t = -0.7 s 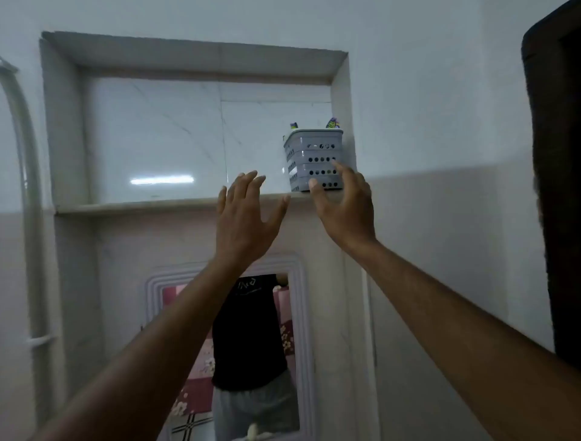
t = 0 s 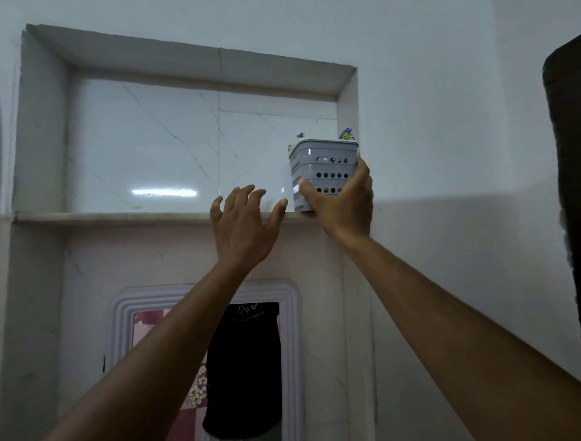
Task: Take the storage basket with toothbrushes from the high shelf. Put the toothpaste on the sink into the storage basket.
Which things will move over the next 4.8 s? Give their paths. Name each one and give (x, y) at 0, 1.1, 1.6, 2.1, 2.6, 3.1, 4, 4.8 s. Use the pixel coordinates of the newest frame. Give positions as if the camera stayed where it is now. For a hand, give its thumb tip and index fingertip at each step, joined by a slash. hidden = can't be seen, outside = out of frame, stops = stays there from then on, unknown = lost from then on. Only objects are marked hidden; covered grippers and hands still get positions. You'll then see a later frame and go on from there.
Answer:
grey toothbrush basket: (323, 175) (341, 338) outside outside outside outside outside outside
left hand: (281, 201)/(262, 193) (273, 343)/(258, 323) outside outside outside outside outside outside
right hand: (302, 182)/(355, 159) (311, 360)/(368, 310) outside outside outside outside outside outside

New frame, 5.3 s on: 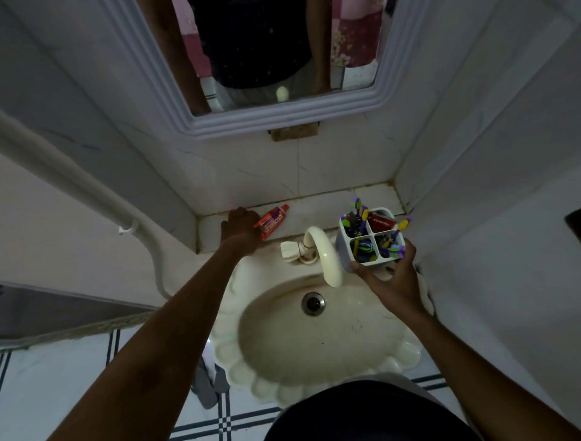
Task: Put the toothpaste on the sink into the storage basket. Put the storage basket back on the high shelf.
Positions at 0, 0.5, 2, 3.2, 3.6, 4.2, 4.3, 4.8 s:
grey toothbrush basket: (370, 243) (368, 242) (380, 244) outside hidden hidden hidden hidden
orange-red toothpaste tube: (270, 222) (300, 209) (464, 286) hidden hidden hidden hidden hidden
left hand: (264, 234)/(257, 220) (293, 210)/(289, 199) (368, 234)/(367, 230) outside unknown

